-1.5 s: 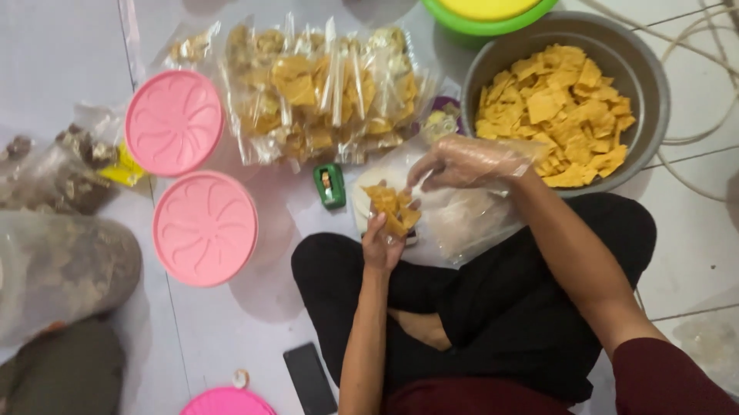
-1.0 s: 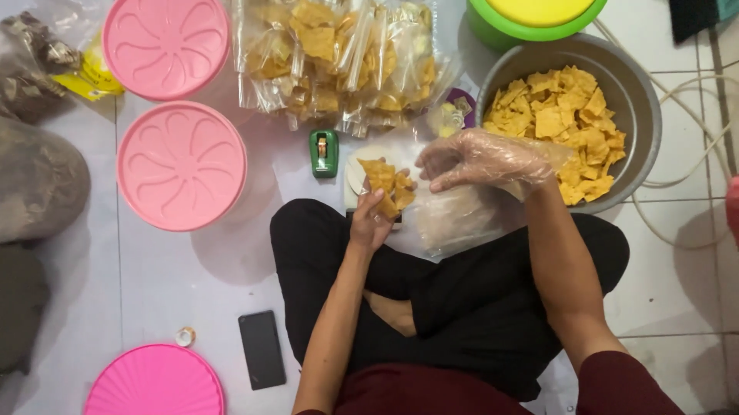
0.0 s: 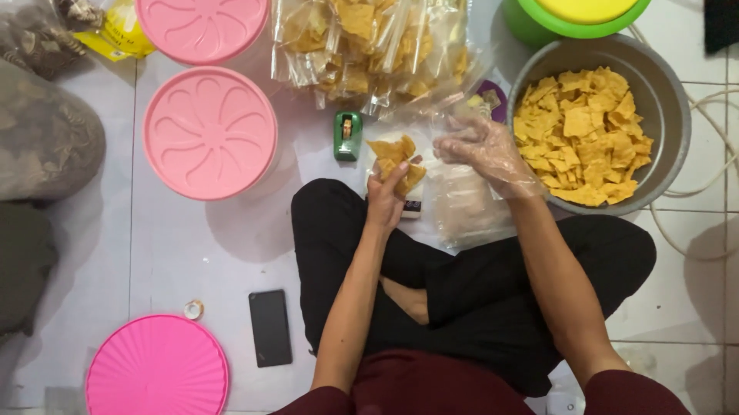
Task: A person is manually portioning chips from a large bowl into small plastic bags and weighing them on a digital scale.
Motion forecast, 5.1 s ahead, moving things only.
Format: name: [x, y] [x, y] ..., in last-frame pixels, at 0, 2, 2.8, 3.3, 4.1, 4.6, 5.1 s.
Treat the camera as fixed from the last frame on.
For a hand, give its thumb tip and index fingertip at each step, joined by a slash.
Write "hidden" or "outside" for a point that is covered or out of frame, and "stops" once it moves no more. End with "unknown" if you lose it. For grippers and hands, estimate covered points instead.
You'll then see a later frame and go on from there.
small clear plastic bag of chips: [400, 161] [402, 147] [407, 154] [431, 157] [395, 163] [394, 163] [402, 161]
left hand: [407, 164]/[392, 146] outside [386, 179]/[372, 163] [380, 162]/[379, 164] [367, 161]/[385, 157] [367, 165]/[382, 162] [376, 166]/[391, 156]
right hand: [443, 147]/[453, 117] [448, 128]/[465, 123] [459, 143]/[464, 137] [432, 151]/[432, 144] [533, 160]/[531, 132] [553, 131]/[547, 127] [544, 120]/[544, 104]

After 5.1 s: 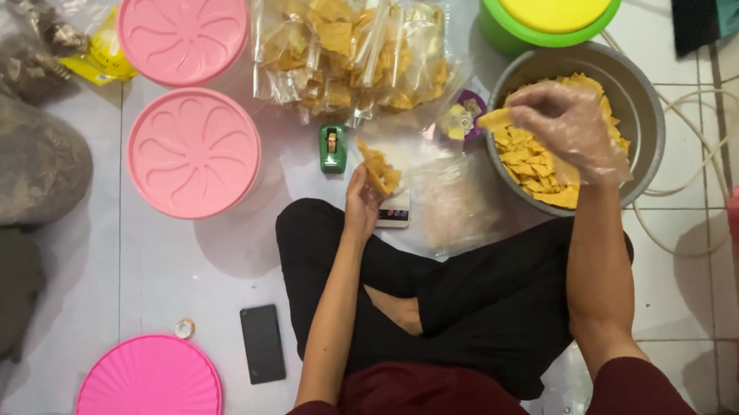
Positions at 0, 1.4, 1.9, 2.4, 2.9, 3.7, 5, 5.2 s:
small clear plastic bag of chips: [385, 165] [380, 165] [380, 165] [385, 167] [416, 157] [369, 172] stops
left hand: [360, 170]/[375, 161] [328, 160]/[313, 150] [328, 159]/[314, 150] [352, 167]/[341, 156] [366, 166]/[359, 162] [340, 167]/[361, 162] stops
right hand: [513, 118]/[511, 103] [453, 122]/[462, 125] [448, 124]/[458, 129] [439, 149]/[443, 147] [409, 148]/[407, 155] [521, 115]/[520, 103] [546, 83]/[531, 86] [519, 121]/[513, 106]

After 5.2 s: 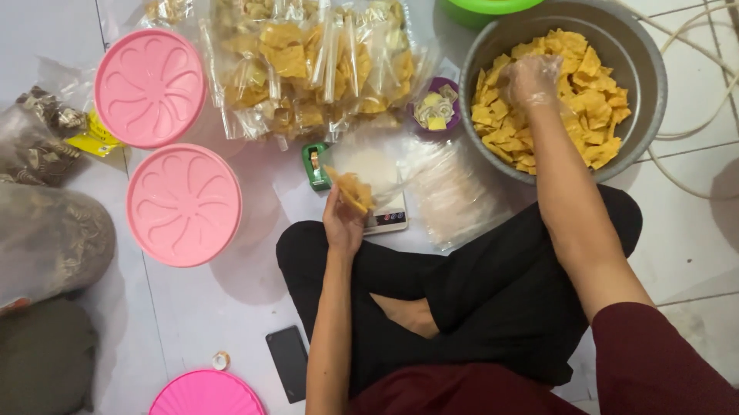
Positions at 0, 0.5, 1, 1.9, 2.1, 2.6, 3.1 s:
left hand: [334, 188]/[350, 178] [332, 186]/[349, 176] [335, 185]/[355, 173] [348, 187]/[331, 177] [323, 195]/[323, 182] [318, 202]/[324, 182] [316, 200]/[321, 184]
right hand: [513, 92]/[503, 77] [509, 91]/[503, 88] [419, 124]/[418, 109] [423, 165]/[423, 156] [443, 145]/[441, 139] [426, 142]/[441, 151] [387, 165]/[394, 161]

